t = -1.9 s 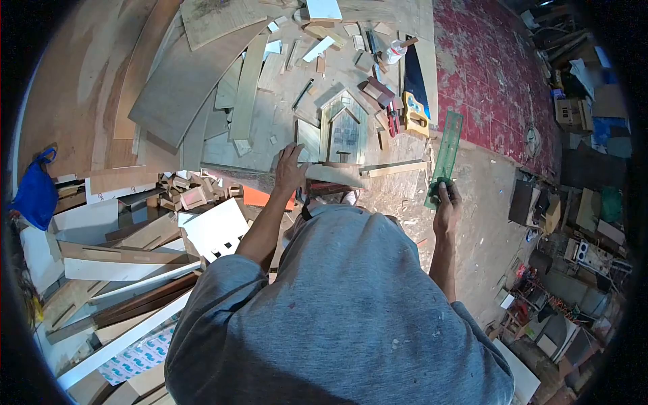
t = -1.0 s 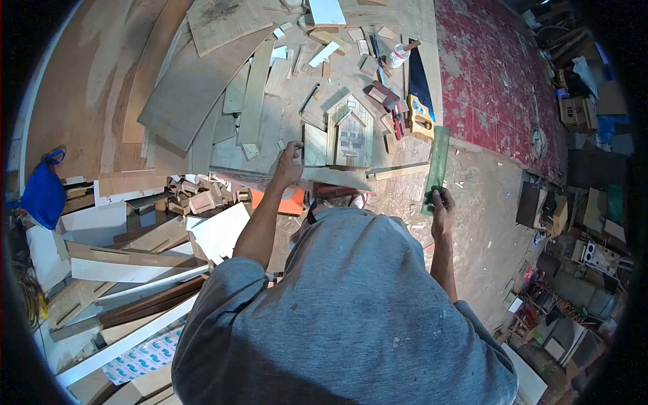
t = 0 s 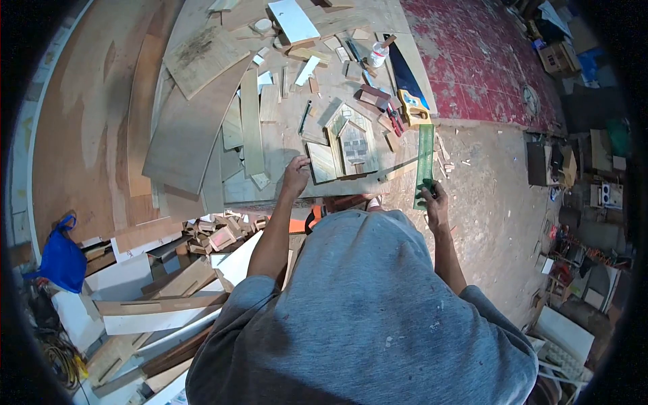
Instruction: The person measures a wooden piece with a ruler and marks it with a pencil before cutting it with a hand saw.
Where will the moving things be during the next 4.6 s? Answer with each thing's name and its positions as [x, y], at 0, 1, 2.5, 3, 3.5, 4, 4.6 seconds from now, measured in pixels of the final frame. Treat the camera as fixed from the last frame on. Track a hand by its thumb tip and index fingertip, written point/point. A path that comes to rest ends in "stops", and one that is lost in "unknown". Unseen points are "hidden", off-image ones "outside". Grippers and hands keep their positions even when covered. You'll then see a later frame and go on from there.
green transparent ruler: [424, 166] [418, 162] [429, 166] [435, 191] [444, 167] [443, 172] [399, 119]
dark blue pen: [305, 116] [305, 116] [305, 116] [304, 113] [285, 105] hidden hidden
left hand: [308, 171]/[306, 156] [301, 182]/[298, 168] [281, 168]/[278, 162] [301, 127]/[294, 125] [272, 110]/[261, 100] [288, 92]/[284, 82] [298, 92]/[289, 82]
right hand: [423, 189]/[423, 182] [414, 186]/[416, 179] [431, 189]/[430, 181] [432, 214]/[433, 206] [443, 192]/[443, 184] [443, 195]/[443, 188] [414, 142]/[413, 131]

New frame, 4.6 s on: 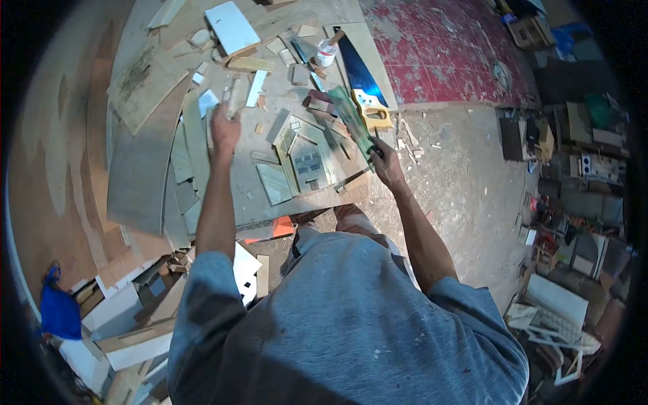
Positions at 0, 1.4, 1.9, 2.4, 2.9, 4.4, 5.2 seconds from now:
green transparent ruler: [353, 124] [291, 95] stops
yellow-green pencil: hidden [256, 157] [254, 159] [256, 152] [255, 152] [340, 139] [402, 197]
left hand: [238, 113]/[228, 103] [273, 206]/[272, 195] [273, 208]/[270, 192] [273, 209]/[270, 190] [274, 209]/[271, 190] [269, 211]/[274, 191] [263, 187]/[258, 179]
right hand: [371, 151]/[370, 138] [264, 161]/[266, 157] [267, 157]/[267, 156] [272, 161]/[266, 159] [269, 161]/[259, 163] [342, 152]/[339, 140] [401, 235]/[403, 229]

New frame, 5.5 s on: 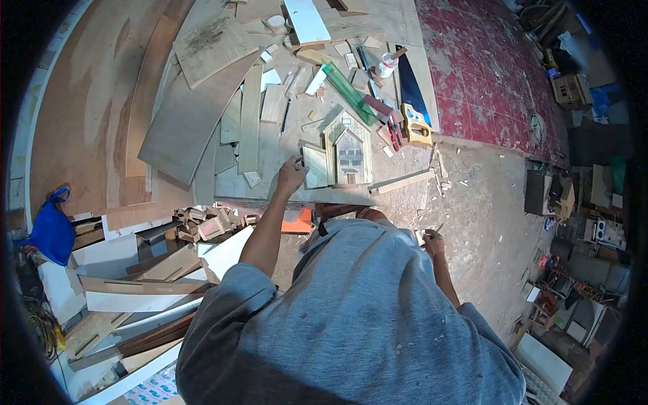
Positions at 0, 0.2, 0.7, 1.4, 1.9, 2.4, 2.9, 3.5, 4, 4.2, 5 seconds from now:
yellow-green pencil: [436, 230] [433, 231] [418, 236] [436, 199] [315, 140] [331, 132] [391, 131] [428, 174] [423, 182] [383, 170] [315, 124]
left hand: [305, 169]/[301, 158] [301, 170]/[301, 155] [300, 177]/[301, 154] [301, 176]/[300, 154] [313, 176]/[306, 159] [320, 194]/[311, 166] [324, 189]/[314, 169] stops
right hand: [422, 235]/[424, 231] [418, 238]/[421, 234] [405, 244]/[408, 240] [431, 207]/[443, 201] [323, 166]/[318, 157] [332, 136]/[328, 125] [378, 146]/[378, 139] [411, 183]/[414, 175] [406, 192]/[408, 185] [378, 173]/[378, 162] [321, 146]/[318, 143]

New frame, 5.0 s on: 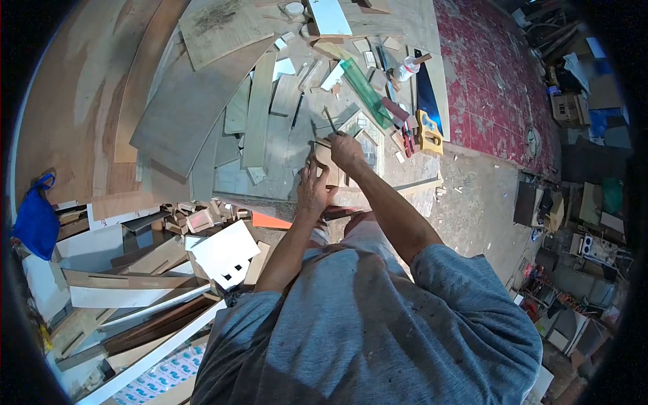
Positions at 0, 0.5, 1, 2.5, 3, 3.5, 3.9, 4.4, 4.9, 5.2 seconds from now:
hand saw with yellow handle: [426, 107] [426, 107] [426, 107] [426, 107] [426, 107] [426, 107] [426, 107] [425, 108] [507, 169] [481, 235]
slant-cut wooden panel: [326, 164] [327, 165] [325, 166] [325, 164] [309, 165] [342, 196] [398, 215] [417, 192] [433, 195] [436, 194]
long narrow wood strip: [416, 187] [416, 187] [416, 187] [416, 187] [431, 187] [406, 189] [438, 145] [406, 102] stops
yellow-green pencil: [331, 122] [399, 164] [426, 192] [414, 169] hidden hidden hidden hidden hidden hidden
left hand: [334, 190]/[327, 167] [329, 188]/[326, 170] [297, 167]/[296, 155] [330, 184]/[313, 174] [296, 174]/[289, 165] [326, 194]/[318, 179] [386, 207]/[375, 196] [420, 183]/[419, 171] [438, 205]/[437, 180] [441, 195]/[445, 178]
right hand: [336, 147]/[332, 143] [400, 164]/[405, 161] [417, 194]/[421, 184] [416, 178]/[412, 164] [416, 199]/[416, 184] [416, 182]/[409, 173] [445, 164]/[442, 158] [431, 150]/[430, 140] [515, 199]/[516, 191] [491, 260]/[485, 251]

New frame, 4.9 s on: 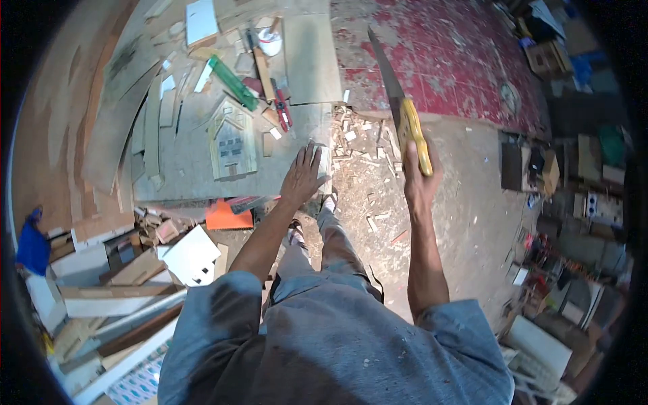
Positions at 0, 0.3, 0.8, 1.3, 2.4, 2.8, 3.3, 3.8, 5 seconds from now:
hand saw with yellow handle: [403, 106] [384, 208] [350, 199] [342, 204] [338, 198] [339, 206] [339, 192] [339, 174] [341, 171]
left hand: [328, 177]/[318, 148] [331, 165]/[329, 143] [328, 156]/[325, 143] [331, 145]/[325, 139] stops
right hand: [408, 143]/[416, 131] [393, 242]/[394, 230] [351, 238]/[358, 226] [340, 245]/[352, 231] [340, 239]/[347, 226] [342, 242]/[350, 229] [338, 220]/[349, 209] [335, 200]/[346, 192] [339, 187]/[349, 179]

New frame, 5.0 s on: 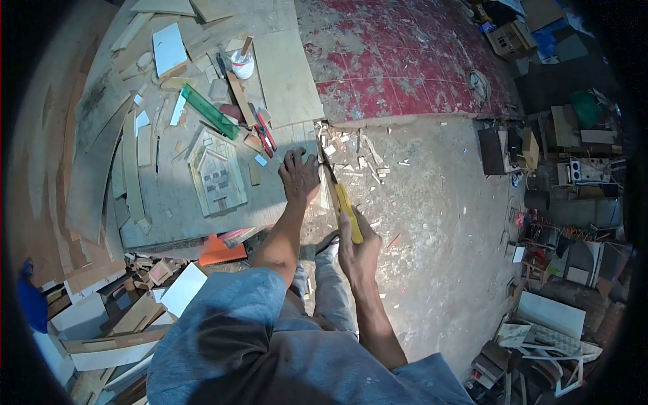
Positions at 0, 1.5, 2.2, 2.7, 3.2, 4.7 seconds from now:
hand saw with yellow handle: [339, 190] [342, 194] [344, 192] [336, 174] [336, 171] [344, 187]
right hand: [343, 209]/[350, 198] [351, 223]/[355, 215] [350, 209]/[354, 205] [343, 193]/[348, 189] [342, 189]/[348, 183] [355, 194]/[355, 189]

